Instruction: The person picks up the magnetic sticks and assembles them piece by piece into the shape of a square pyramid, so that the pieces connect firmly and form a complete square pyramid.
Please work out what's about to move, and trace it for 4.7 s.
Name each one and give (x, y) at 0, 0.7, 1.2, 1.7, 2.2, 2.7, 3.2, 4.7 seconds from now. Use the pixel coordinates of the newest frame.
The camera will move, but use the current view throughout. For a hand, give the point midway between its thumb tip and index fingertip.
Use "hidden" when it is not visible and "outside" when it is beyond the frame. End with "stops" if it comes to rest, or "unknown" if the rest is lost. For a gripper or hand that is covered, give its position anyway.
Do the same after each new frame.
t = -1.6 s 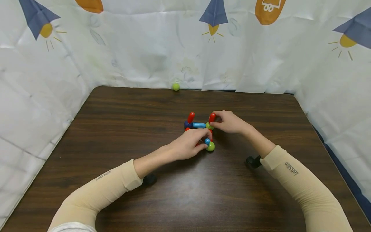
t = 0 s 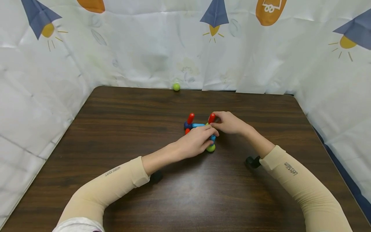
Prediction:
light blue magnetic stick: (213, 139) (212, 140) (212, 140) (212, 140) (209, 139) (206, 137) (204, 137) (203, 138)
red magnetic stick: (212, 118) (212, 118) (212, 118) (211, 120) (209, 121) (206, 121) stops
left hand: (210, 140) (194, 133) (188, 124) (186, 124) (186, 127) (188, 129) (188, 128) (184, 140)
right hand: (205, 124) (211, 126) (206, 124) (206, 124) (204, 129) (199, 129) (198, 126) (197, 135)

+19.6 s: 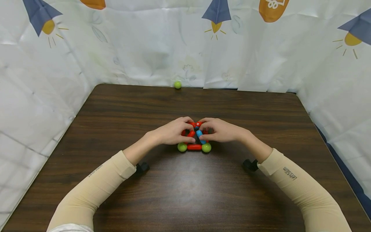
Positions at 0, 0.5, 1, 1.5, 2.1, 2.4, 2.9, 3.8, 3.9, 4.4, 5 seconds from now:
left hand: (188, 140) (188, 140) (188, 140) (188, 140) (189, 140) (189, 140) (190, 134) (179, 116) (179, 114) (176, 103) (175, 99)

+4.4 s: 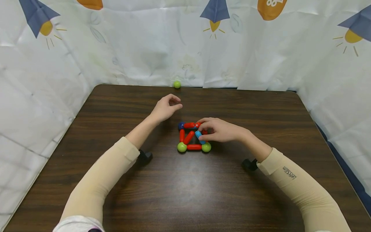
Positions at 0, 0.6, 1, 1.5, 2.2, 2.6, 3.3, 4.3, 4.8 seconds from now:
green magnetic ball: (177, 84) (177, 84) (177, 84) (177, 84) (177, 84) (177, 84) (177, 84) (182, 89) (184, 96)
left hand: (175, 103) (175, 99) (175, 99) (173, 97) (176, 99) (172, 94) (171, 90) (176, 87) (179, 95)

